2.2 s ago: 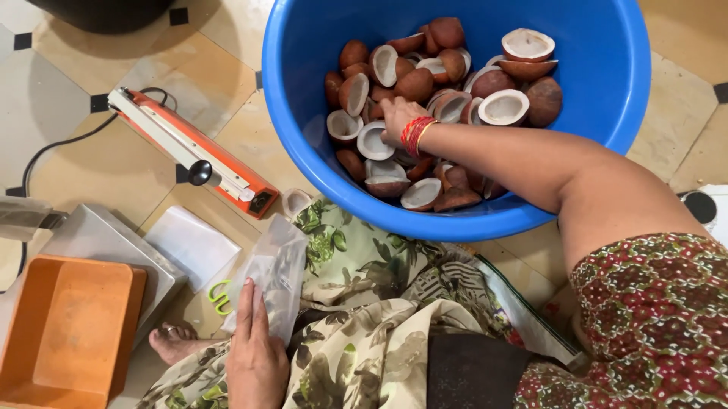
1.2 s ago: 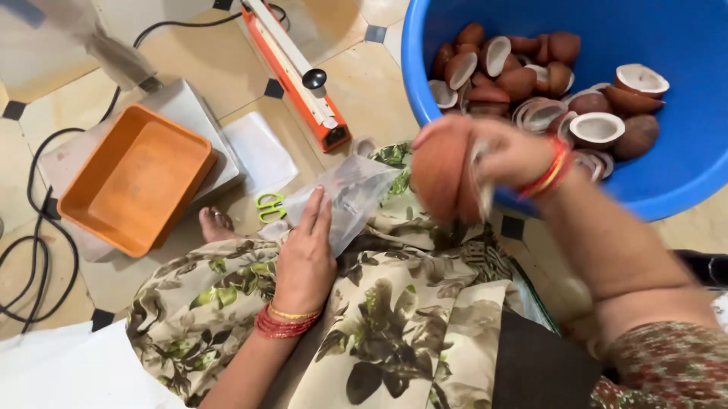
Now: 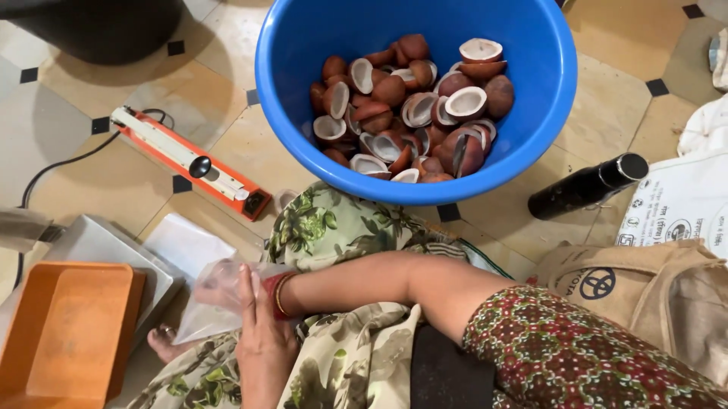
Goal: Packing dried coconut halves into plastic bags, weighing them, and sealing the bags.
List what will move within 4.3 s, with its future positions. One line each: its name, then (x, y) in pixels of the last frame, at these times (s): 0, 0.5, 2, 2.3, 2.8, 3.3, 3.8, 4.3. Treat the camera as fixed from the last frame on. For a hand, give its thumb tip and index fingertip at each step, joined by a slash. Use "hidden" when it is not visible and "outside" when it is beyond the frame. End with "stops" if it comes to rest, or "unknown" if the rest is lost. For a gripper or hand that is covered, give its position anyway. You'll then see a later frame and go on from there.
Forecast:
clear plastic bag: (222, 301) (239, 304) (249, 296) (260, 291) (250, 291) (267, 313) (267, 296) (251, 312)
stack of dried coconut halves: (481, 57) (481, 57) (249, 342) hidden hidden hidden hidden hidden
stack of dried coconut halves: hidden hidden hidden hidden hidden hidden (450, 67) (257, 332)
left hand: (282, 325)/(257, 277) (283, 327)/(255, 276) (271, 339)/(238, 290) (286, 349)/(263, 296) (271, 361)/(250, 308) (268, 359)/(244, 307) (267, 343)/(239, 286) (272, 366)/(238, 322)
right hand: (269, 287)/(259, 273) (279, 303)/(268, 286) (323, 302)/(302, 308) (294, 309)/(283, 304) (257, 315)/(255, 303) (395, 137)/(384, 131) (456, 85)/(453, 73) (284, 316)/(271, 309)

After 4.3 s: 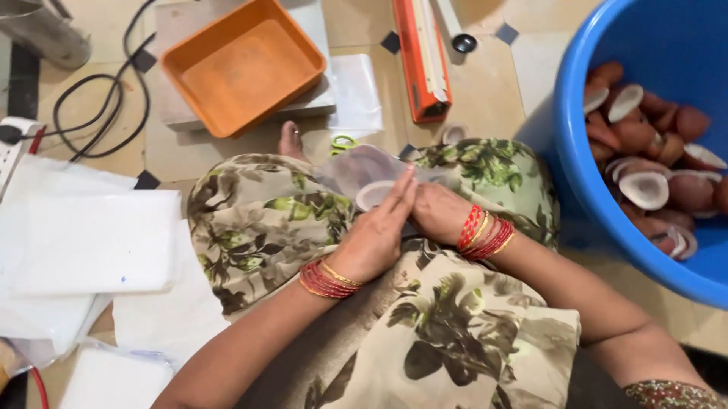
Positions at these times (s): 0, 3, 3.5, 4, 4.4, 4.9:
clear plastic bag: (364, 180) (290, 60) stops
stack of dried coconut halves: hidden (685, 165) (685, 163) outside (680, 140) (397, 211)
right hand: (409, 205)/(402, 192) (663, 186)/(665, 187) (656, 197)/(683, 180) outside (656, 133)/(639, 135) (401, 197)/(390, 183)

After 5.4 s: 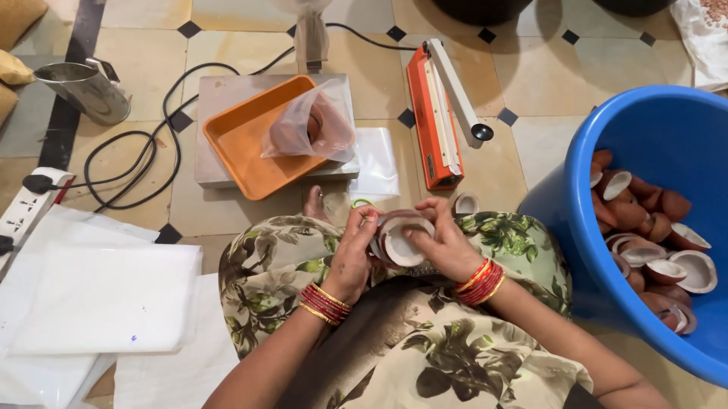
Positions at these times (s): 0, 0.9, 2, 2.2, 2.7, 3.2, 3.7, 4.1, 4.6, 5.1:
clear plastic bag: (311, 125) (308, 140) stops
stack of dried coconut halves: (404, 239) (312, 133) hidden hidden hidden hidden hidden hidden hidden hidden
dried coconut half: hidden hidden hidden hidden (631, 244) (602, 259) (613, 239) (650, 250) (383, 213) (382, 207)
left hand: (371, 216)/(381, 217) (326, 187)/(325, 185) (361, 226)/(371, 208) (355, 230)/(367, 213) (338, 216)/(347, 198) (331, 224)/(339, 211) (366, 244)/(370, 223) (362, 217)/(358, 214) (362, 201)/(362, 205) (375, 203)/(380, 205)
right hand: (412, 231)/(415, 212) (311, 141)/(319, 120) (507, 209)/(508, 197) (654, 206)/(660, 202) (635, 262)/(638, 258) (607, 257)/(605, 244) (600, 244)/(611, 231) (635, 247)/(638, 239) (396, 234)/(386, 202) (389, 199)/(385, 195)

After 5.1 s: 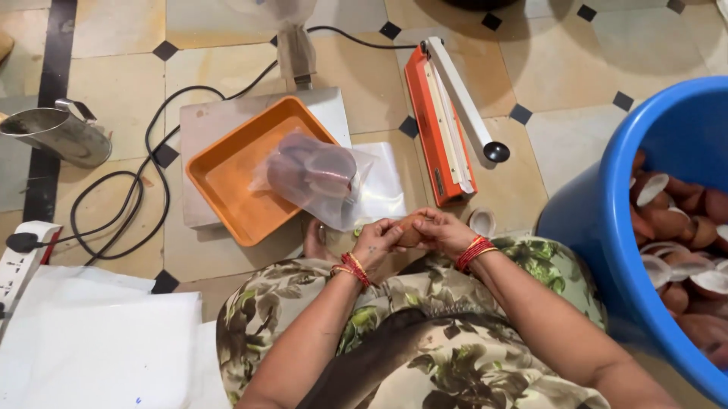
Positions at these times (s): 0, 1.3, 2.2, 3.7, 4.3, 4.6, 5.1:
dried coconut half: (408, 231) (418, 285) hidden hidden hidden hidden hidden
left hand: (401, 226)/(406, 227) (422, 278)/(424, 281) (422, 267)/(415, 261) (356, 229)/(351, 228) (362, 231)/(358, 230) (365, 231)/(360, 229) (369, 231)/(364, 231)
right hand: (416, 222)/(410, 217) (424, 207)/(410, 208) (413, 238)/(409, 224) (329, 176)/(317, 174) (351, 188)/(324, 179) (359, 200)/(338, 192) (344, 208)/(332, 199)

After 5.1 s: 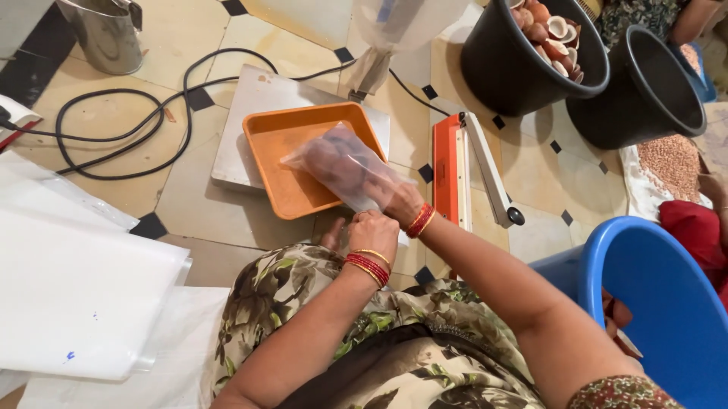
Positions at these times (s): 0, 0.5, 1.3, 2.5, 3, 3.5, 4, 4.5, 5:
clear plastic bag: (345, 168) (346, 167) (342, 162) (420, 225) (411, 217) (405, 218) (404, 209) (404, 213) (411, 196)
left hand: (381, 227)/(374, 226) (384, 238)/(382, 215) (351, 193)/(348, 192) (421, 204)/(410, 199) (406, 190)/(410, 177) (403, 182)/(398, 189) (399, 215)/(369, 202) (406, 196)/(394, 202) (428, 185)/(392, 177)
right hand: (372, 197)/(366, 184) (425, 234)/(422, 225) (440, 232)/(447, 212) (452, 221)/(454, 219) (454, 217)/(452, 217) (434, 223)/(444, 210) (437, 203)/(444, 200) (436, 211)/(438, 212) (461, 216)/(457, 220)

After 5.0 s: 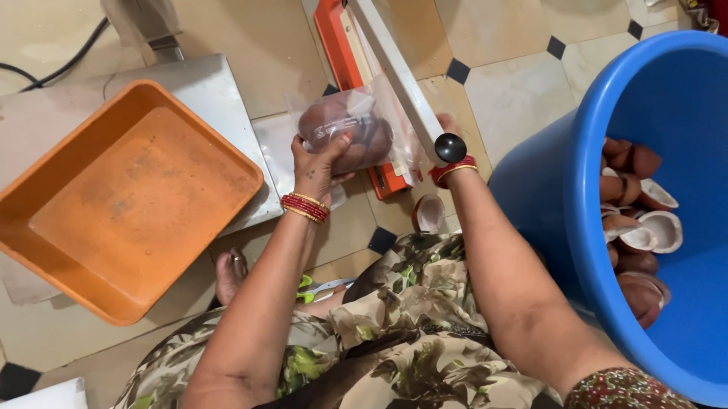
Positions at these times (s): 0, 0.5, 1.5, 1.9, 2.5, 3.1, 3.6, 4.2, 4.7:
clear plastic bag: (350, 131) (347, 126) (354, 123) (354, 124) (352, 121) (348, 122) (257, 147) (323, 153) (336, 160)
green-handled scissors: (315, 289) (315, 289) (315, 289) (315, 289) (315, 289) (318, 270) (378, 190) (432, 181) (482, 138)
orange heat sealer: (366, 89) (366, 92) (378, 103) (374, 100) (387, 96) stops
left hand: (348, 138)/(308, 131) (355, 134)/(310, 124) (349, 130)/(336, 123) (349, 130)/(338, 123) (352, 132)/(326, 121) (317, 142)/(312, 123) (237, 183)/(215, 140) (318, 190)/(290, 139) (344, 214)/(293, 146)
right hand: (426, 119)/(425, 123) (406, 121)/(417, 106) (423, 110)/(428, 109) (422, 111)/(427, 110) (357, 209)/(358, 201) (338, 269)/(332, 258) (388, 203)/(378, 192) (393, 187)/(397, 174) (438, 142)/(450, 128)

